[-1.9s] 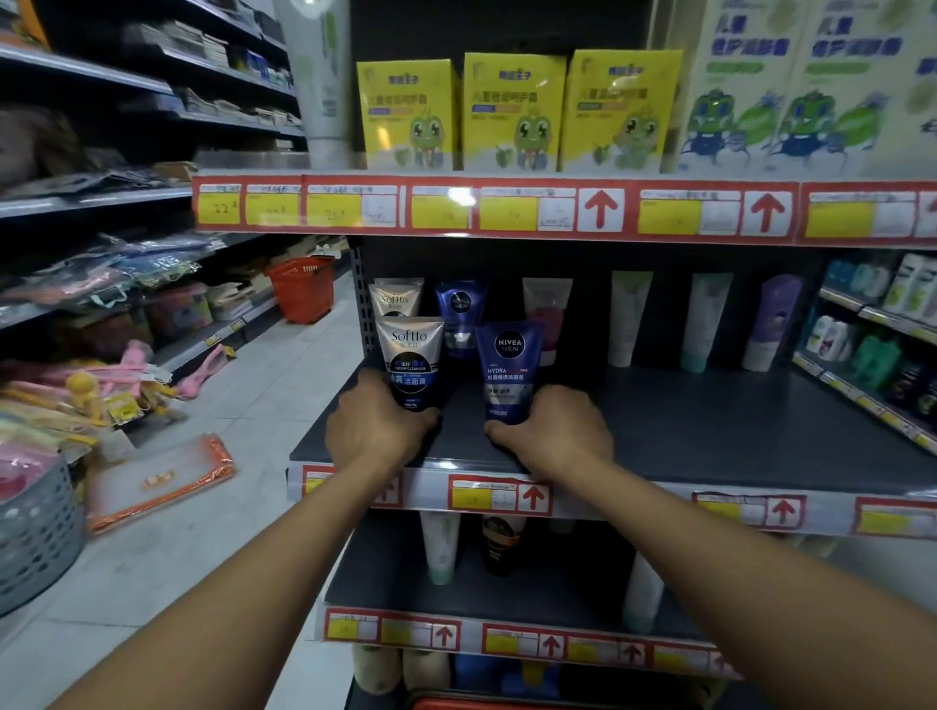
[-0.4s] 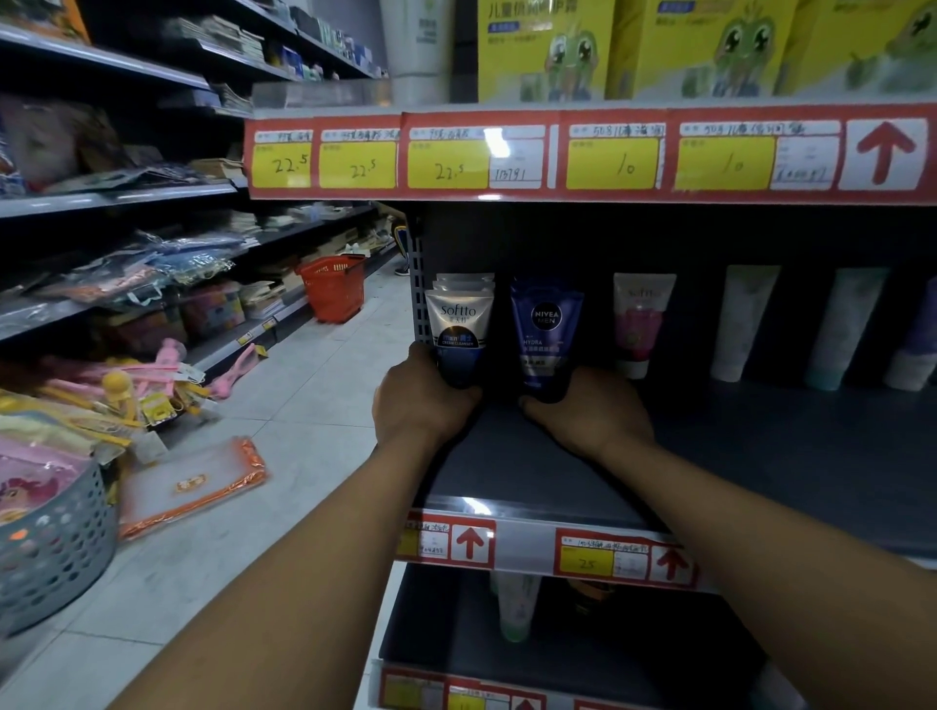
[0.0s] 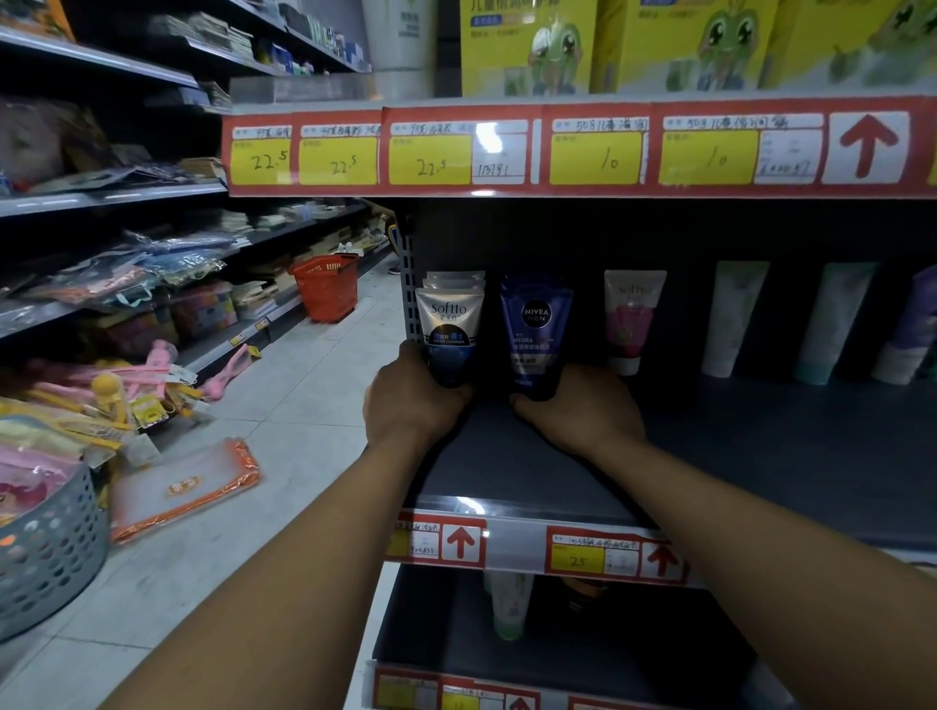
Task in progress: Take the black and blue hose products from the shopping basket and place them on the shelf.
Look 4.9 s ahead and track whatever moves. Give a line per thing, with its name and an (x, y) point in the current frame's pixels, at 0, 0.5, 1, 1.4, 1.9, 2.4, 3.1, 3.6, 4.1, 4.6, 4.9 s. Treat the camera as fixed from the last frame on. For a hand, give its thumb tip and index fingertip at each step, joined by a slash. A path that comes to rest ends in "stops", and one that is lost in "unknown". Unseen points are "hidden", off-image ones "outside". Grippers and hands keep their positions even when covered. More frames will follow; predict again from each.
left hand: (476, 378)/(426, 352) (485, 392)/(433, 367) (446, 408)/(419, 369) (491, 472)/(479, 408) (625, 662)/(625, 577) outside outside outside outside outside outside
right hand: (512, 394)/(536, 390) (507, 400)/(527, 377) (537, 433)/(555, 404) (604, 484)/(614, 455) (757, 668)/(752, 636) outside outside outside outside outside outside

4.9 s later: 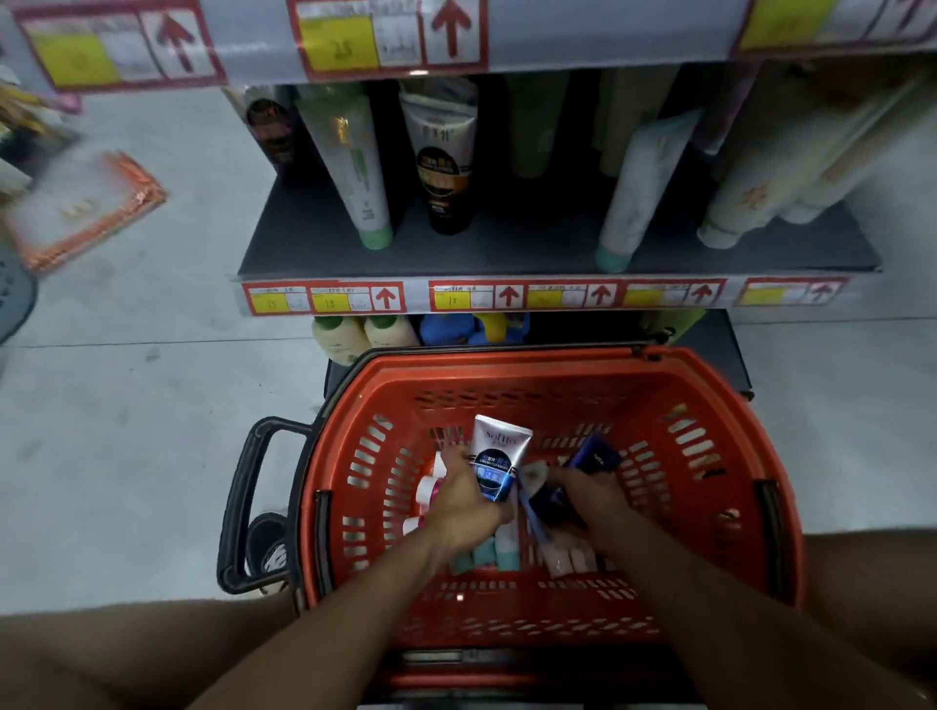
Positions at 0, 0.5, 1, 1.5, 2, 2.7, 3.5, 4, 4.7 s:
silver and black Softto tube: (495, 460) (441, 420) (353, 338) outside outside outside outside outside outside
blue Nivea Men tube: (583, 468) (565, 441) (507, 362) outside outside outside outside outside outside
left hand: (504, 512)/(474, 459) (472, 471)/(426, 423) (414, 392)/(333, 315) (235, 104)/outside outside outside outside outside outside
right hand: (540, 479)/(562, 484) (530, 484)/(572, 450) (469, 418)/(533, 343) (338, 128)/outside outside outside outside outside outside

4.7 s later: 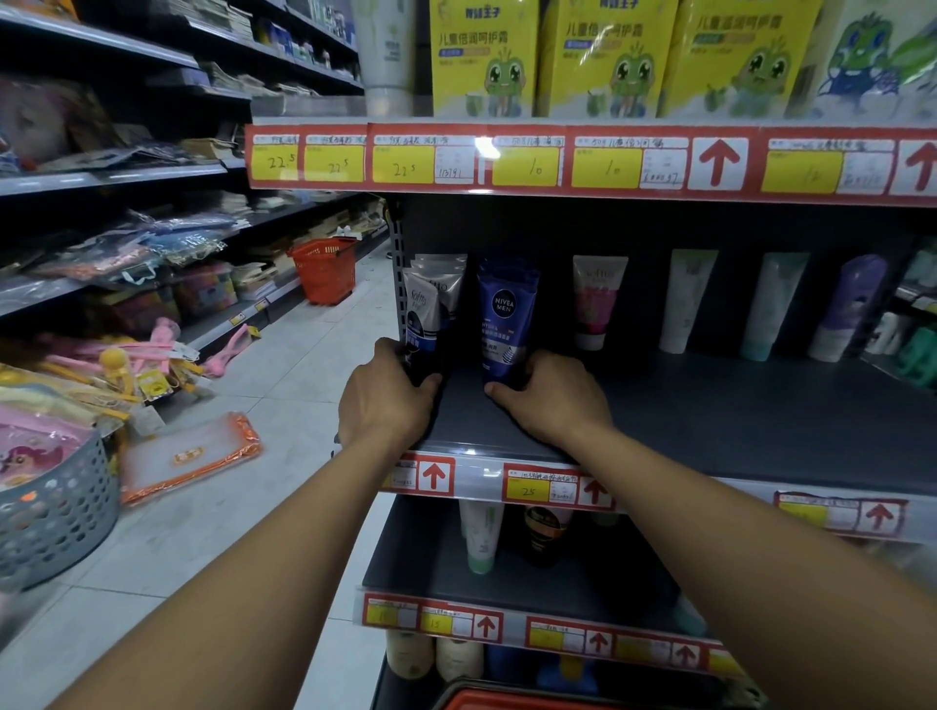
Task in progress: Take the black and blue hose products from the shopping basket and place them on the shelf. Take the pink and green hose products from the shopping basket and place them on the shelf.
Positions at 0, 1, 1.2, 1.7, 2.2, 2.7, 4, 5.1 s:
left hand: (437, 368)/(397, 346) (443, 366)/(399, 351) (443, 366)/(399, 353) (443, 366)/(400, 351) (432, 377)/(391, 363) (466, 412)/(457, 391) outside outside
right hand: (485, 382)/(518, 368) (488, 380)/(516, 369) (490, 380)/(516, 368) (490, 380)/(516, 369) (504, 390)/(528, 366) (595, 420)/(590, 399) outside outside

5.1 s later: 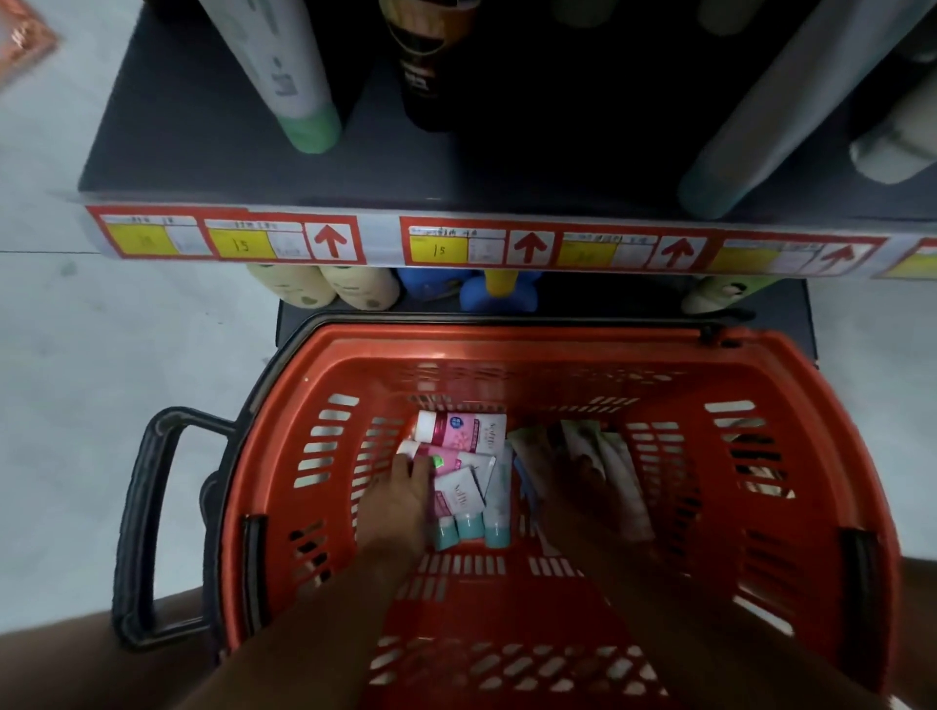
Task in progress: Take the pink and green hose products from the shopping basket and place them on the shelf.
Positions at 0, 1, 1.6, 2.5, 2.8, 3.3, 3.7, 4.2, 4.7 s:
pink and white Softto tube: (444, 498) (489, 500) hidden hidden hidden hidden hidden hidden hidden
green and white tube: (583, 451) (567, 479) outside hidden hidden hidden hidden hidden hidden
left hand: (424, 512)/(424, 453) (507, 503)/(464, 456) (638, 509)/(508, 398) unknown
right hand: (542, 477)/(544, 438) (547, 515)/(597, 478) (702, 499)/(796, 460) unknown

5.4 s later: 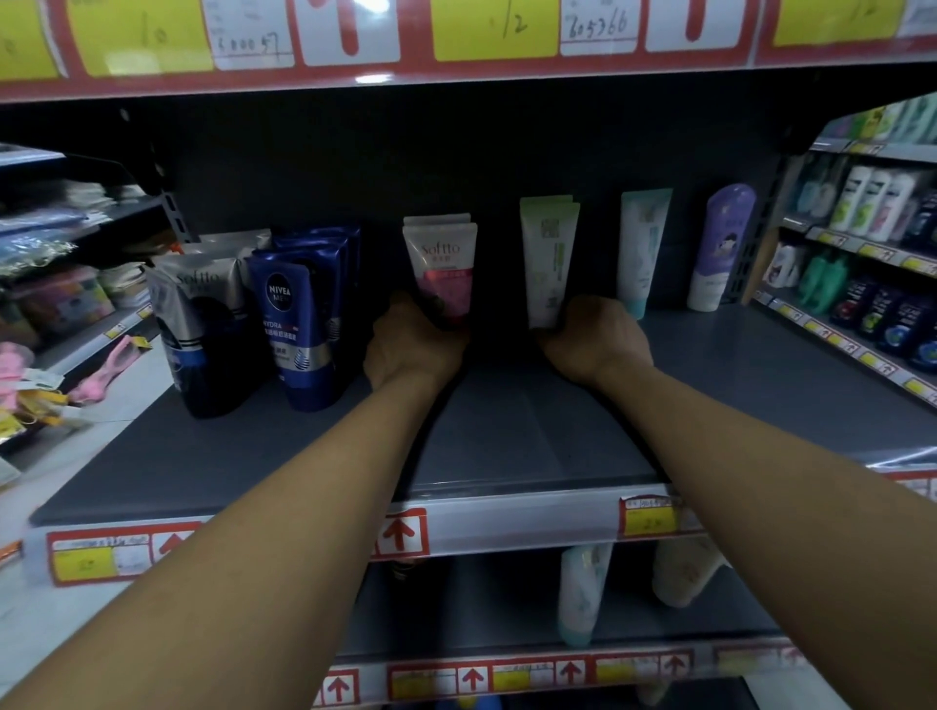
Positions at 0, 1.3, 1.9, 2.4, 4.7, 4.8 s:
left hand: (473, 316)/(422, 306) (473, 315)/(419, 306) (474, 352)/(410, 321) (506, 428)/(482, 386) outside outside
right hand: (532, 328)/(559, 337) (537, 329)/(562, 331) (526, 347)/(562, 341) (554, 393)/(587, 406) outside outside

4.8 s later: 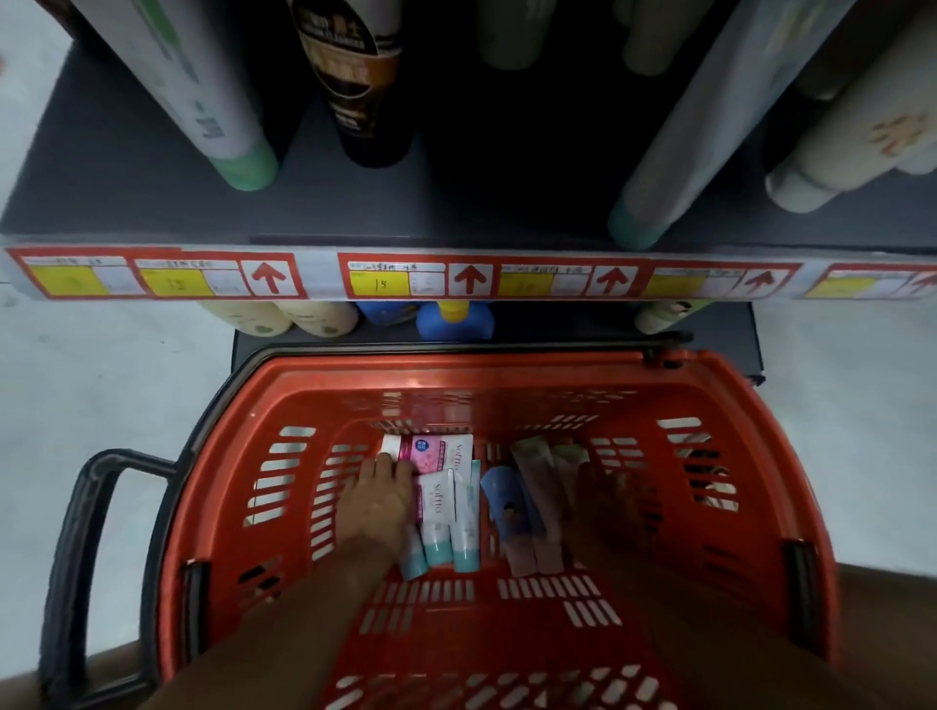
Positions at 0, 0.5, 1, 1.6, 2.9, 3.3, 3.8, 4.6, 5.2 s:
pink and white Softto tube: (426, 495) (430, 484) (436, 468) (518, 468) hidden hidden hidden hidden hidden
green and white tube: (574, 470) (572, 474) (583, 464) (759, 398) hidden hidden hidden hidden hidden
left hand: (396, 512)/(405, 458) (441, 519)/(395, 467) (452, 512)/(395, 469) (568, 547)/(418, 496) unknown
right hand: (565, 493)/(589, 467) (548, 516)/(597, 472) (567, 520)/(606, 478) (689, 507)/(782, 425) unknown

